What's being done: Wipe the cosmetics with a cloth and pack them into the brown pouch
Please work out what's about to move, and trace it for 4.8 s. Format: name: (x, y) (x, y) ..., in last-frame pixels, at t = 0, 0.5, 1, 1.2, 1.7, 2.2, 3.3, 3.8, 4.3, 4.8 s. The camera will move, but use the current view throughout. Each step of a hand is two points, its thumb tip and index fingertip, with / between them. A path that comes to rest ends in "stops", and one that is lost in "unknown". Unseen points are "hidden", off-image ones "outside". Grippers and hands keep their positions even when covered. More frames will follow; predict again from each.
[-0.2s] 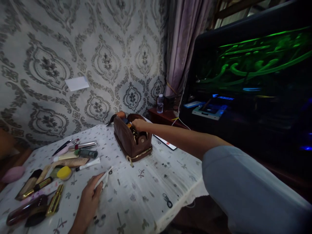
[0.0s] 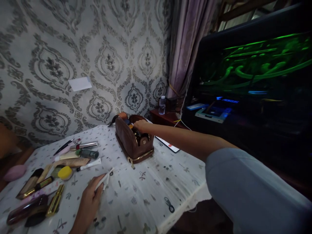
right hand: (140, 132)/(136, 129) (140, 134)/(136, 129) (135, 131)/(136, 128) (135, 132)/(136, 129) (137, 134)/(135, 130) (137, 130)/(134, 127) (131, 129)/(132, 125) (131, 129)/(133, 123) unknown

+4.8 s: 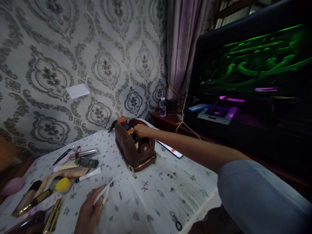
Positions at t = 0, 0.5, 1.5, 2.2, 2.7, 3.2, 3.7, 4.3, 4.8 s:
right hand: (139, 137)/(135, 133) (127, 127)/(127, 124) (125, 127)/(128, 123) unknown

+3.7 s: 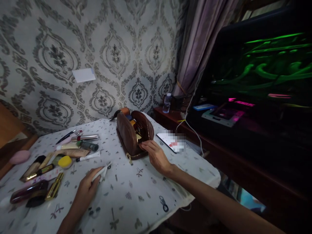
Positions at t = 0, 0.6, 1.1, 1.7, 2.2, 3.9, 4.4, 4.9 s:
right hand: (146, 149)/(138, 147) (146, 156)/(137, 145) (145, 156)/(137, 144) (136, 152)/(135, 138) (137, 152)/(135, 138) (137, 156)/(139, 145) (144, 159)/(140, 147) (144, 160)/(137, 146)

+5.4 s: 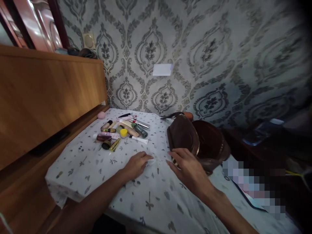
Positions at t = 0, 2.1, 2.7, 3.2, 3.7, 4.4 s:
white wiping cloth: (153, 162) hidden hidden hidden hidden (159, 151)
beige foundation bottle with black cap: (107, 125) (107, 125) (107, 125) (108, 122) (110, 118) (148, 146)
left hand: (144, 162)/(153, 159) (103, 141)/(102, 136) (99, 134)/(100, 135) unknown
right hand: (168, 159)/(166, 154) (143, 151)/(139, 150) (142, 150)/(139, 150) (142, 150)/(139, 150) (140, 147)/(138, 146) (145, 160)/(145, 153)

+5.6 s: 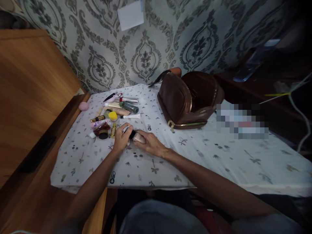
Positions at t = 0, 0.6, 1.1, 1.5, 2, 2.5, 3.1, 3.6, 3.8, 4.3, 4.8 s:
white wiping cloth: (126, 131) (128, 132) (122, 123) (129, 129) (127, 133) (130, 139) (133, 134) (137, 130) (133, 125) (128, 125) (124, 126)
beige foundation bottle with black cap: (137, 136) (138, 137) (138, 133) (140, 135) (137, 133) (140, 128) (142, 126) (142, 125) (140, 127) (138, 130) (139, 131)
left hand: (132, 126)/(131, 132) (133, 128)/(134, 132) (118, 123)/(125, 117) (133, 127)/(137, 123) (126, 122)/(132, 123) (134, 126)/(137, 126) (136, 129)/(135, 127) (138, 132)/(140, 128) (132, 128)/(135, 124) (127, 124)/(131, 122) (125, 123)/(129, 121)
right hand: (135, 143)/(133, 136) (134, 143)/(135, 139) (137, 140)/(137, 138) (138, 140)/(137, 137) (136, 137)/(137, 135) (142, 125)/(140, 126) (142, 125)/(140, 121) (140, 129)/(138, 119) (139, 132)/(137, 120) (138, 135)/(134, 123) (139, 132)/(135, 126)

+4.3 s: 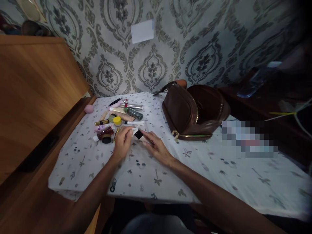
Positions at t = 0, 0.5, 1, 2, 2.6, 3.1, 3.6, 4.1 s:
white wiping cloth: (134, 132) (129, 132) (138, 130) (130, 136) (133, 138) (140, 135) (141, 132) (156, 144)
beige foundation bottle with black cap: (142, 137) (142, 139) (146, 139) (142, 139) (146, 138) (148, 138) (148, 139) (151, 134)
left hand: (132, 130)/(136, 129) (131, 129)/(134, 127) (139, 138)/(143, 130) (133, 129)/(135, 132) (134, 132)/(138, 127) (137, 136)/(141, 127) (139, 140)/(145, 130) (150, 152)/(163, 146)
right hand: (142, 142)/(139, 130) (144, 139)/(140, 133) (146, 136)/(144, 133) (141, 142)/(138, 133) (147, 136)/(145, 134) (147, 135)/(146, 134) (149, 132)/(147, 134) (153, 128)/(151, 134)

